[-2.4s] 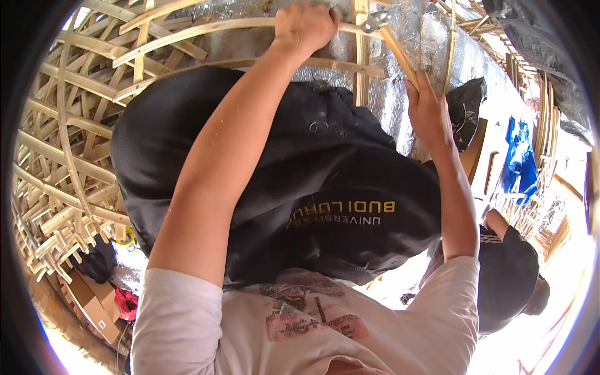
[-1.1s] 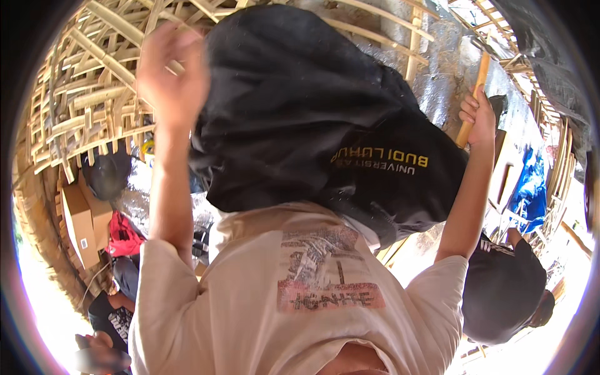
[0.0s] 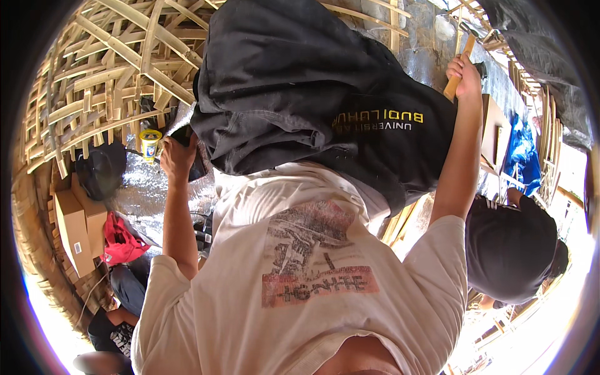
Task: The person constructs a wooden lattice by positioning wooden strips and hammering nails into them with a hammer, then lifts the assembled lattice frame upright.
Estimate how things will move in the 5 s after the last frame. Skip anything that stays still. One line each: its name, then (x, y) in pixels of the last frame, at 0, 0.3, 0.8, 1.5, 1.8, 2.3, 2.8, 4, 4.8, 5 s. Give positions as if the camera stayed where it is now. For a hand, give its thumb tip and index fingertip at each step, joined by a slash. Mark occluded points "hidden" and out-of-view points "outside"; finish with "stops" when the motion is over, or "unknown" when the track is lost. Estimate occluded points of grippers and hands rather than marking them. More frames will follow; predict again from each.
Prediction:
wooden-handled hammer: (463, 59) (464, 60) (463, 55) (455, 49) (453, 53) (456, 57) (448, 69) (442, 65) stops
left hand: (196, 134)/(169, 141) (166, 132)/(165, 133) (160, 125)/(157, 129) (194, 94)/(184, 85) (204, 89)/(195, 81) outside (368, 53)/(368, 52) (367, 48)/(356, 45) (328, 46)/(324, 41) unknown
right hand: (464, 50)/(459, 56) (467, 48)/(461, 54) (463, 46)/(459, 51) (455, 38)/(451, 45) (453, 42)/(449, 48) (456, 50)/(456, 56) (452, 60)/(451, 65) (446, 56)/(444, 62) (441, 56)/(441, 63) (440, 57)/(440, 63)

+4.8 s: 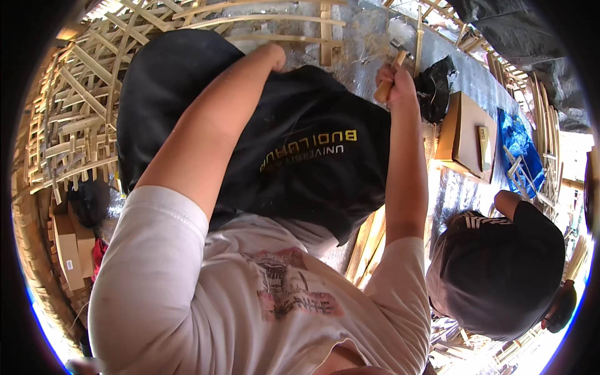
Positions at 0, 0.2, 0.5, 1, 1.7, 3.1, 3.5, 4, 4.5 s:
wooden-handled hammer: (393, 70) (393, 72) (392, 72) (393, 72) (392, 71) (391, 67) (388, 63) (385, 54) (394, 64)
right hand: (393, 59)/(393, 67) (392, 61)/(392, 67) (392, 60)/(392, 68) (393, 59)/(394, 67) (393, 58)/(393, 65) (392, 54)/(391, 62) (390, 49)/(387, 56) (387, 41)/(382, 47) (394, 52)/(392, 58)

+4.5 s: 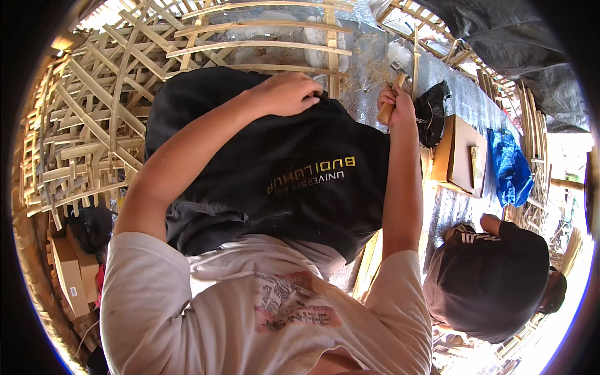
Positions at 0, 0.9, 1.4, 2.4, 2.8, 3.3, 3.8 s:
left hand: (315, 100)/(317, 93) (278, 60)/(269, 37) (278, 61)/(270, 39) unknown

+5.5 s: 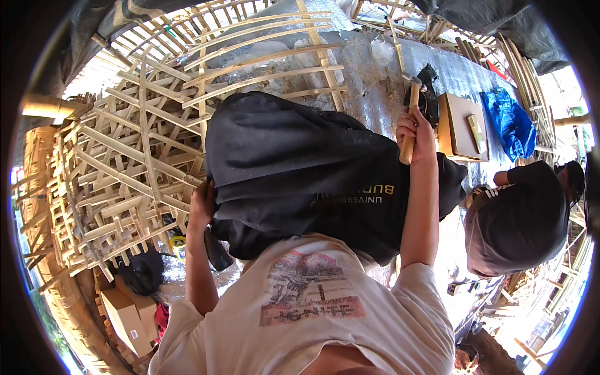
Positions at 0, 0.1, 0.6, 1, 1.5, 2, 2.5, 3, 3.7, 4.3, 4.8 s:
wooden-handled hammer: (412, 118) (410, 117) (403, 116) (393, 115) (396, 118) (401, 121) (402, 121) (404, 119) (367, 132) (360, 135) (361, 136)
left hand: (212, 181)/(212, 185) (212, 181)/(213, 186) (206, 175)/(204, 175) (251, 109)/(243, 101) (319, 123)/(313, 113) (326, 103)/(325, 100) (325, 105)/(322, 101) (328, 109)/(324, 106) (322, 114)/(318, 110) (308, 64)/(295, 47) unknown
right hand: (414, 106)/(408, 109) (413, 106)/(406, 109) (405, 106)/(395, 109) (397, 105)/(383, 111) (398, 111)/(384, 113) (406, 112)/(391, 113) (405, 113)/(391, 114) (407, 112)/(397, 112) (360, 133)/(369, 129) (355, 120)/(364, 115) (354, 127)/(363, 126)

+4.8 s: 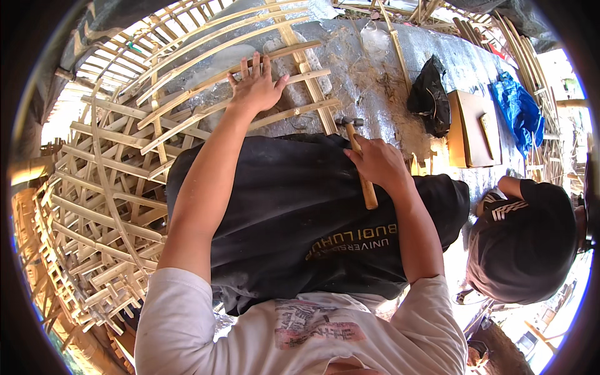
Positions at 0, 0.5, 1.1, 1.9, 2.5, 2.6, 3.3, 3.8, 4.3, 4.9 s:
right hand: (350, 151)/(362, 146) (348, 155)/(361, 149) (348, 155)/(359, 147) (346, 157)/(357, 148) (391, 130)/(398, 118) (407, 124)/(414, 111) (399, 138)/(403, 126) (388, 140)/(392, 136) (386, 86)/(383, 82) (389, 82)/(388, 81)

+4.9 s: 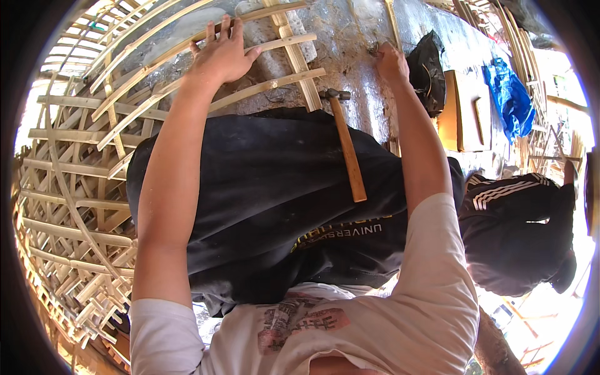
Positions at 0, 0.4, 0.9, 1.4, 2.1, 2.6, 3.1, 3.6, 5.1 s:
small metal nail: hidden hidden hidden (340, 4) outside (278, 1) (281, 2) outside (281, 5)
right hand: (381, 53)/(379, 52) (405, 59)/(411, 56) (419, 46)/(422, 45) (341, 8)/(343, 5) (283, 1)/(286, 1) (282, 1)/(285, 1) (282, 1)/(284, 2) (286, 2)/(286, 2) (340, 93)/(352, 92)

